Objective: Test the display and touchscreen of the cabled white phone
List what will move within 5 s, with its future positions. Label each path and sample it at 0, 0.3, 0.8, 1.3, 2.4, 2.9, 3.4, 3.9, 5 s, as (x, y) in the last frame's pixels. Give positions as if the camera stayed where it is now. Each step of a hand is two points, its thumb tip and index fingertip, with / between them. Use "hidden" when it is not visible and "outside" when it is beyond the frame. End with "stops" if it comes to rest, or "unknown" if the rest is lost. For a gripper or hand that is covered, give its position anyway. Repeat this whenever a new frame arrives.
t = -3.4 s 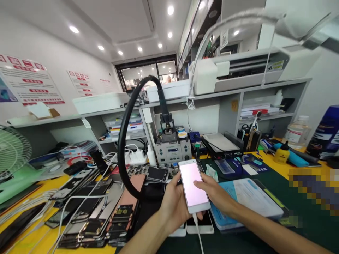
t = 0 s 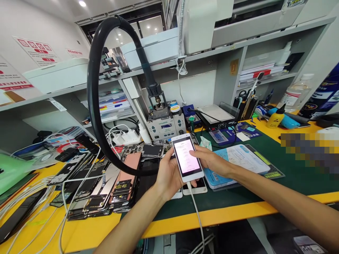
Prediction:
right hand: (189, 152)/(182, 152) (189, 154)/(182, 152) (195, 172)/(180, 152) (194, 172)/(180, 152) (195, 171)/(179, 150) (200, 174)/(180, 152) (199, 173)/(180, 153) (196, 170)/(181, 154) (195, 168)/(181, 153)

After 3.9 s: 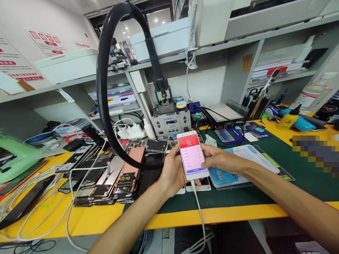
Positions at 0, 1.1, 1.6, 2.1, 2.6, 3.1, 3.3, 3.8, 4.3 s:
white smartphone: (192, 155) (193, 155) (193, 155) (178, 143) (179, 144) (180, 146) (181, 146) (183, 147) (184, 148)
white charging cable: (201, 213) (201, 213) (201, 214) (196, 199) (199, 201) (200, 204) stops
left hand: (182, 144)/(204, 151) (185, 145)/(204, 151) (185, 145)/(204, 151) (167, 135)/(188, 136) (170, 136)/(186, 134) (174, 139)/(187, 138) (178, 142)/(188, 139) (181, 147)/(190, 140) (182, 148)/(191, 141)
right hand: (202, 167)/(186, 150) (200, 165)/(187, 150) (200, 165)/(186, 149) (197, 151)/(193, 143) (181, 169)/(189, 180) (185, 170)/(197, 179) (186, 171)/(197, 179) stops

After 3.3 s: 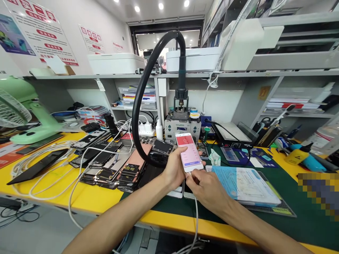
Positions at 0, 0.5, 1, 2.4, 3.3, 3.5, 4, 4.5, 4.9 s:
white smartphone: (189, 152) (190, 153) (191, 154) (193, 153) (189, 155) (189, 155) (189, 154) (183, 148) (184, 148)
white charging cable: (197, 211) (197, 212) (197, 212) (197, 213) (195, 214) (195, 215) (195, 215) (192, 212) (204, 200)
left hand: (187, 147)/(196, 147) (189, 152)/(198, 148) (189, 153)/(198, 149) (191, 153)/(201, 149) (178, 143)/(197, 151) (177, 143)/(198, 152) (178, 144)/(198, 152) (174, 137)/(193, 144) (184, 152)/(194, 150)
right hand: (188, 176)/(197, 186) (191, 176)/(198, 187) (191, 176)/(196, 188) (192, 176)/(196, 187) (189, 178)/(194, 189) (189, 178)/(194, 189) (189, 178)/(195, 190) (186, 181)/(195, 192) (205, 155)/(205, 165)

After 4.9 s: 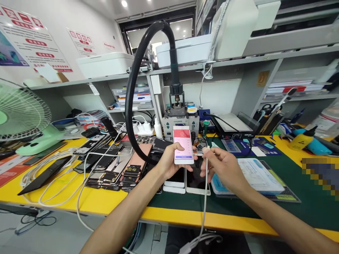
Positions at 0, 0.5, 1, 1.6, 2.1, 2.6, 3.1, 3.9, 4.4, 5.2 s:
white smartphone: (183, 145) (184, 146) (191, 147) (194, 149) (193, 148) (192, 149) (195, 151) stops
white charging cable: (206, 195) (222, 192) (223, 194) (219, 195) (218, 196) (221, 195) (221, 198) (221, 203) (220, 204) (219, 199)
left hand: (183, 149)/(193, 145) (183, 148)/(193, 143) (185, 149)/(197, 141) (189, 150)/(201, 142) (187, 147)/(199, 140) (186, 145)/(200, 141) (188, 145)/(203, 142) stops
right hand: (204, 150)/(204, 159) (211, 144)/(205, 146) (211, 150)/(204, 147) (201, 153)/(200, 144) (207, 150)/(203, 142) (208, 149)/(201, 143) (204, 157)/(196, 146) (203, 151)/(201, 157) (201, 165)/(195, 151) (204, 158)/(194, 146)

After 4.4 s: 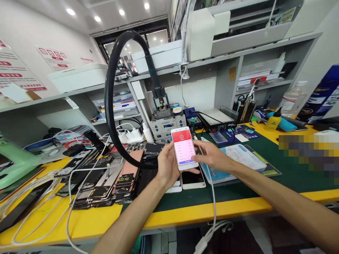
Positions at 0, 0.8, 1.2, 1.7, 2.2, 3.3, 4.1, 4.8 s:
right hand: (191, 159)/(184, 147) (192, 151)/(183, 142) (194, 151)/(184, 140) (193, 155)/(184, 140) (191, 156)/(183, 141) (193, 150)/(183, 141) (193, 148)/(184, 142) (193, 145)/(184, 141)

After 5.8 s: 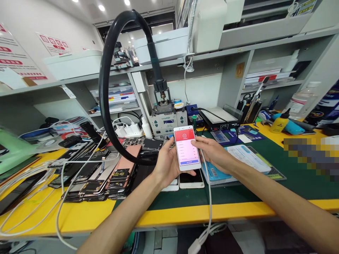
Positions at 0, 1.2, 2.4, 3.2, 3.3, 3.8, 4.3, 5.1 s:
white smartphone: (187, 148) (187, 148) (186, 148) (187, 149) (187, 149) (187, 148) (170, 140) (166, 139)
white charging cable: (210, 190) (208, 190) (208, 189) (209, 189) (208, 189) (209, 189) (211, 181) (206, 181)
left hand: (176, 138)/(194, 140) (177, 138)/(194, 140) (177, 138)/(195, 142) (179, 139)/(195, 141) (179, 139)/(195, 141) (179, 139)/(195, 140) (161, 132)/(176, 132) (154, 131)/(173, 132)
right hand: (190, 141)/(184, 140) (190, 144)/(184, 140) (191, 159)/(183, 140) (192, 139)/(184, 142) (190, 145)/(184, 142) (193, 139)/(184, 140) (198, 137)/(195, 127) (189, 146)/(182, 155)

